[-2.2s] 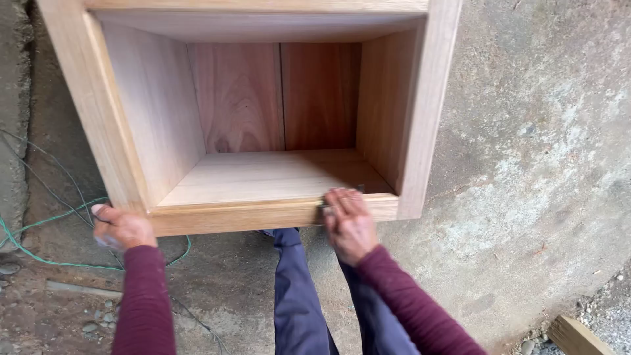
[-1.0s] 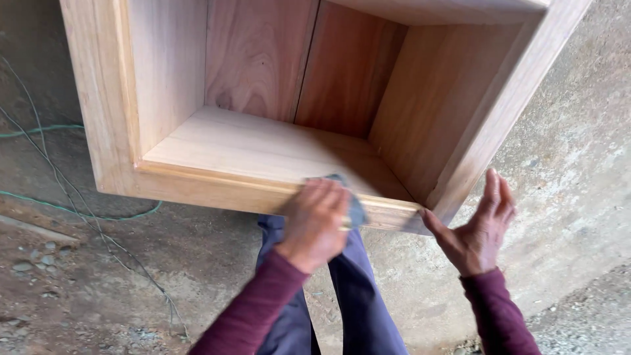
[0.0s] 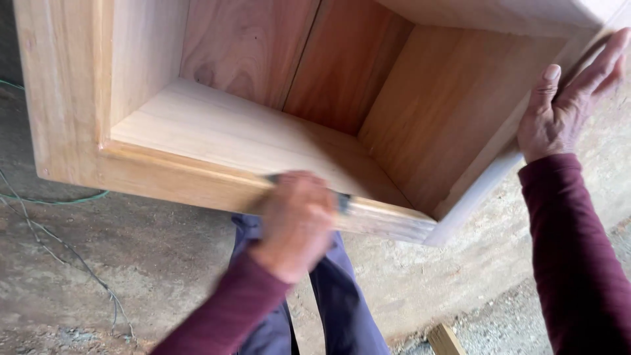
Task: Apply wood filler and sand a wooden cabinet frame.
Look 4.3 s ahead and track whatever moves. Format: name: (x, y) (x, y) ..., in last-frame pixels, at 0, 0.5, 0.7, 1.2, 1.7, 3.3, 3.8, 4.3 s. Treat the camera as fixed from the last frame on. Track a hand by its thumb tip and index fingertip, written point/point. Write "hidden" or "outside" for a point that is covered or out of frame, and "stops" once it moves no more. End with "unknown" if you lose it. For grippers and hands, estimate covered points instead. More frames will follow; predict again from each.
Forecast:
folded gray sandpaper: (337, 202) (378, 221) (407, 237) (367, 236) (339, 233) (173, 307) (74, 253) hidden
left hand: (319, 197)/(317, 189) (355, 211)/(349, 219) (386, 229)/(385, 223) (359, 225)/(370, 208) (331, 220)/(341, 207) (143, 318)/(165, 299) unknown
right hand: (549, 90)/(616, 58) (540, 71)/(614, 39) (527, 82)/(590, 51) (524, 81)/(581, 53) (541, 75)/(607, 35) (347, 211)/(328, 177) (94, 219)/(68, 204) (237, 126)/(218, 147)

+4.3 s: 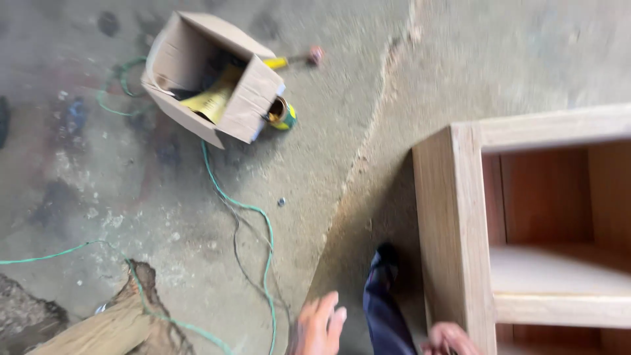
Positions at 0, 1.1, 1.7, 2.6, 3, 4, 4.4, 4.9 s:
folded gray sandpaper: hidden hidden (382, 81) (442, 219) (450, 283) (445, 312) (437, 306) (445, 306)
yellow-handled chisel: (286, 61) (325, 77) (343, 56) (419, 160) (474, 243) (452, 294) (431, 283) (424, 276)
small wooden block with pink filler: (315, 56) (315, 56) (373, 30) (460, 198) (492, 277) (484, 319) (476, 310) (485, 312)
left hand: (340, 314)/(333, 296) (330, 89)/(329, 88) (340, 85)/(344, 82) (406, 172)/(416, 164) (455, 245)/(474, 243) (443, 294)/(462, 294) (418, 282)/(438, 279) (411, 273)/(432, 274)
right hand: (449, 330)/(437, 338) (368, 94)/(382, 67) (368, 83)/(380, 69) (453, 209)/(464, 205) (485, 293)/(486, 284) (462, 311)/(470, 331) (458, 303)/(463, 318) (471, 309)/(475, 326)

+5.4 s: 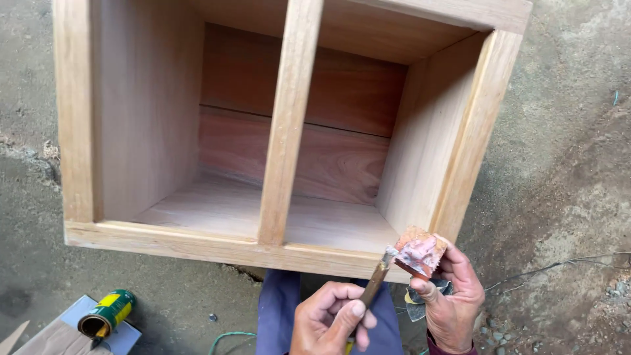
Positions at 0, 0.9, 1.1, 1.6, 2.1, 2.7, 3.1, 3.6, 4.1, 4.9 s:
folded gray sandpaper: (416, 301) (495, 285) (505, 278) (493, 277) (466, 283) (463, 278) (494, 254) (551, 172) (616, 114) (592, 134)
yellow-handled chisel: (366, 301) (431, 306) (424, 288) (421, 289) (394, 298) (404, 297) (368, 269) (416, 219) (471, 181) (485, 177)
small wooden block with pink filler: (419, 252) (486, 232) (474, 239) (465, 238) (461, 233) (462, 225) (492, 201) (529, 129) (561, 104) (545, 114)
left hand: (359, 302)/(363, 297) (428, 308)/(428, 315) (424, 292)/(418, 271) (423, 295)/(422, 280) (395, 298)/(388, 280) (405, 303)/(402, 281) (382, 272)/(376, 244) (436, 217)/(438, 172) (501, 168)/(491, 143) (512, 166)/(499, 139)
right hand: (414, 277)/(438, 239) (495, 256)/(499, 221) (470, 265)/(489, 233) (452, 263)/(485, 231) (455, 254)/(478, 221) (457, 252)/(478, 215) (491, 226)/(510, 189) (531, 154)/(549, 107) (562, 135)/(572, 75) (554, 136)/(556, 92)

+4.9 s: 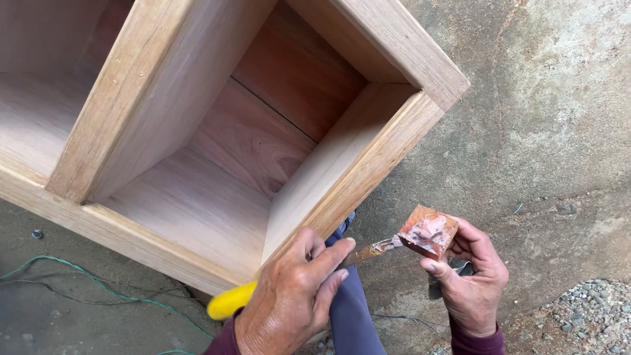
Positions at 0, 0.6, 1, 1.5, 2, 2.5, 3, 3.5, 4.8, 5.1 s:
folded gray sandpaper: (449, 277) (441, 279) (445, 272) (447, 279) (437, 284) (432, 287) (408, 293) (421, 282) (433, 275) (433, 276)
yellow-handled chisel: (311, 274) (353, 293) (333, 294) (322, 287) (335, 279) (359, 286) (356, 289) (353, 293) (267, 269) (268, 272)
small wooden block with pink filler: (428, 233) (413, 238) (419, 232) (415, 240) (407, 246) (409, 245) (396, 251) (401, 240) stops
left hand: (341, 277)/(350, 243) (369, 286)/(372, 293) (350, 288)/(349, 264) (345, 281)/(339, 246) (350, 283)/(349, 242) (371, 283)/(366, 250) (363, 290)/(358, 258) (357, 294)/(353, 262) (328, 266)/(322, 256) (332, 268)/(325, 259)
right hand: (420, 260)/(451, 218) (400, 265)/(438, 228) (408, 257)/(447, 220) (404, 268)/(441, 224) (392, 272)/(428, 231) (391, 269)/(431, 239) (384, 269)/(419, 243) (387, 264)/(423, 235) (396, 268)/(421, 231) (395, 266)/(419, 229)

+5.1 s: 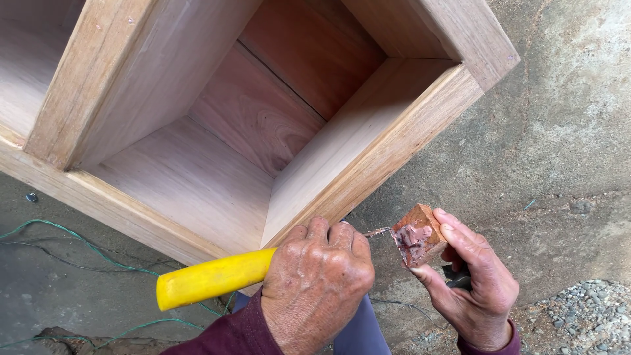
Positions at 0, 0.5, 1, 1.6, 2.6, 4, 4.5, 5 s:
folded gray sandpaper: (456, 278) (451, 272) (449, 269) (441, 269) (533, 172) (516, 174) (530, 153) hidden
yellow-handled chisel: (279, 262) (277, 267) (266, 268) (278, 260) (326, 139) (350, 89) (363, 97) (355, 86)
small wooden block with pink filler: (418, 236) (414, 232) (412, 231) (404, 232) (576, 85) (600, 115) (621, 79) outside
left hand: (348, 262)/(341, 252) (348, 269)/(341, 262) (339, 275)/(334, 267) (354, 264)/(343, 258) (334, 143)/(336, 123) (366, 88)/(376, 66) (378, 99)/(396, 80) (372, 89)/(387, 85)
right hand: (412, 264)/(445, 228) (408, 259)/(437, 223) (406, 258)/(435, 224) (402, 258)/(425, 222) (585, 129)/(561, 156) (616, 144)/(582, 110) (630, 119)/(597, 77) unknown

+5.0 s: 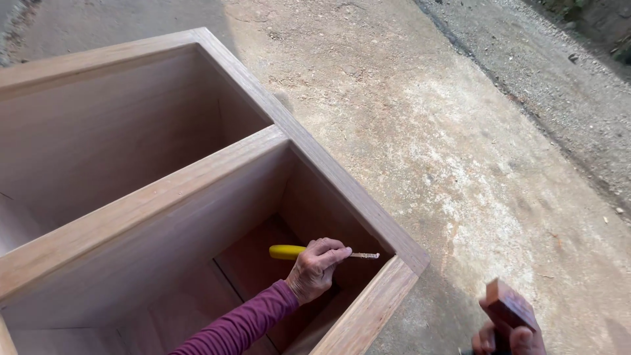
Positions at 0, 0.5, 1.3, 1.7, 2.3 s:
yellow-handled chisel: (323, 253) (324, 254) (344, 252) (345, 251) (347, 247)
small wooden block with pink filler: (539, 298) (579, 334) (545, 314) (557, 314) (560, 314)
left hand: (336, 259)/(348, 253) (342, 257)/(347, 250) (355, 253)/(359, 246) (358, 251)/(362, 244) (360, 249)/(363, 240)

